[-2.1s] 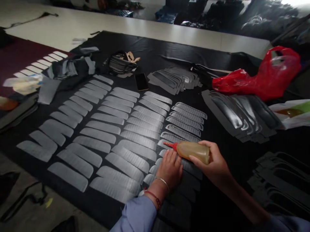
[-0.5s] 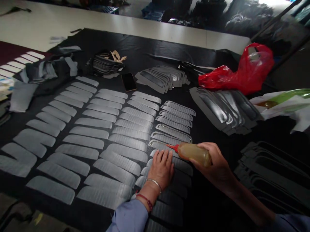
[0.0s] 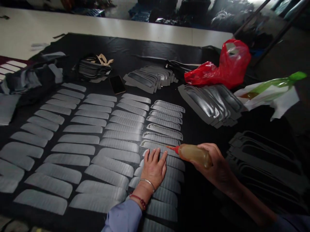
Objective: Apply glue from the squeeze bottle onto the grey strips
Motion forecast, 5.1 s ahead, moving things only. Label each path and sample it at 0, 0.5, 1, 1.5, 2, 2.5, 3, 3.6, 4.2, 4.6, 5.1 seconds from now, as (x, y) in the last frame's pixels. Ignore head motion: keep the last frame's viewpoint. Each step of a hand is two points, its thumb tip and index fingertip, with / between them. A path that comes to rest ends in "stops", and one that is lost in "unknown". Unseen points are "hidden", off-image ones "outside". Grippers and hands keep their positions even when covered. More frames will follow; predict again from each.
glue squeeze bottle with red nozzle: (193, 154) (207, 162) (210, 167) (195, 157) (169, 158) (173, 157) (190, 164) (214, 178) (220, 185) (193, 169) (163, 168)
left hand: (164, 162)/(167, 152) (164, 162)/(167, 153) (164, 162)/(167, 153) (165, 167)/(166, 157) (165, 175)/(167, 163) (165, 173)/(166, 163) (165, 174)/(167, 163) (163, 175)/(170, 165) (163, 175)/(170, 165) (163, 175)/(169, 165) (160, 184)/(163, 173)
right hand: (193, 158)/(198, 148) (207, 167)/(214, 156) (211, 171)/(218, 162) (195, 161)/(204, 150) (171, 163)/(175, 150) (174, 161)/(179, 149) (192, 170)/(196, 158) (216, 185)/(222, 174) (219, 193)/(228, 183) (195, 174)/(201, 163) (166, 173)/(166, 161)

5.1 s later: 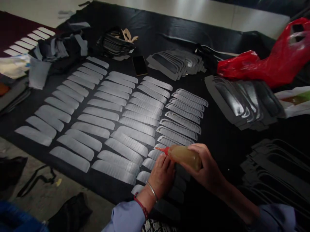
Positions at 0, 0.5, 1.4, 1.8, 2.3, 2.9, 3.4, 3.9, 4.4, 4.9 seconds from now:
glue squeeze bottle with red nozzle: (183, 155) (190, 157) (223, 182) (235, 193) (241, 199) (227, 194) (184, 180) (174, 177) (175, 174) (185, 181)
left hand: (171, 169)/(176, 160) (172, 168)/(175, 159) (171, 170)/(179, 162) (171, 170)/(179, 163) (172, 170)/(180, 163) (173, 174)/(179, 165) (163, 182)/(166, 168) (163, 184)/(165, 170) (163, 183)/(166, 169) (160, 182)/(166, 169)
right hand: (184, 161)/(188, 149) (191, 162)/(197, 151) (222, 186)/(233, 178) (233, 198)/(246, 190) (238, 205)/(252, 197) (230, 202)/(242, 193) (185, 186)/(197, 176) (175, 182)/(183, 171) (177, 177)/(185, 168) (186, 185)/(195, 176)

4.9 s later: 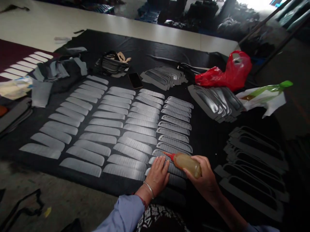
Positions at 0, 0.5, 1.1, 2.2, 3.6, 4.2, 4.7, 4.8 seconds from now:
glue squeeze bottle with red nozzle: (186, 163) (196, 169) (213, 178) (205, 178) (171, 174) (180, 174) (193, 180) (197, 182)
left hand: (166, 173)/(169, 162) (168, 172)/(169, 162) (168, 172)/(170, 162) (168, 176)/(170, 165) (168, 186)/(169, 173) stops
right hand: (186, 166)/(191, 158) (197, 173)/(203, 164) (213, 181)/(220, 173) (207, 182)/(216, 173) (173, 177)/(177, 166) (181, 177)/(186, 167) (195, 184)/(200, 175) (199, 186)/(204, 177)

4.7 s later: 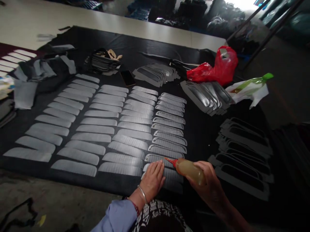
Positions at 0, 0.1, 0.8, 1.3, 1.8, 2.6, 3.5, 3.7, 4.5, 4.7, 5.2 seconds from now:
glue squeeze bottle with red nozzle: (188, 169) (191, 171) (209, 180) (213, 187) (189, 176) (167, 172) (174, 173) (180, 175) (198, 182) (203, 185) (210, 192)
left hand: (163, 177)/(165, 166) (164, 177)/(165, 165) (165, 177)/(167, 166) (165, 176)/(168, 165) (162, 187)/(166, 176) (161, 189)/(163, 175) (162, 186)/(164, 174) (163, 187)/(165, 173) (165, 185)/(168, 173) stops
right hand: (190, 174)/(194, 164) (193, 174)/(198, 165) (209, 185)/(215, 175) (214, 192)/(220, 182) (191, 181)/(198, 170) (169, 176)/(173, 165) (176, 177)/(179, 167) (182, 179)/(185, 168) (200, 189)/(205, 177) (204, 191)/(209, 180) (210, 198)/(216, 187)

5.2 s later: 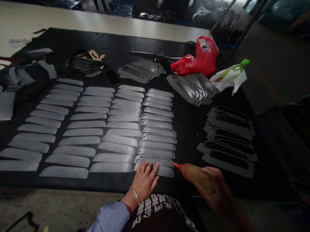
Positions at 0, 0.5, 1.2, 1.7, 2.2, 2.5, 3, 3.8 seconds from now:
glue squeeze bottle with red nozzle: (196, 176) (196, 179) (168, 172) (156, 176) (154, 175) (156, 175) (164, 177) (180, 184)
left hand: (157, 176)/(159, 165) (158, 177)/(159, 164) (152, 189)/(153, 175) (153, 190)/(153, 176) (153, 191)/(153, 177) (152, 190)/(153, 176) (153, 190)/(153, 175) (156, 190)/(159, 175)
right hand: (197, 181)/(200, 171) (198, 184)/(204, 174) (168, 176)/(176, 164) (158, 179)/(161, 167) (156, 178)/(159, 167) (158, 177)/(162, 166) (166, 180)/(169, 170) (183, 190)/(185, 177)

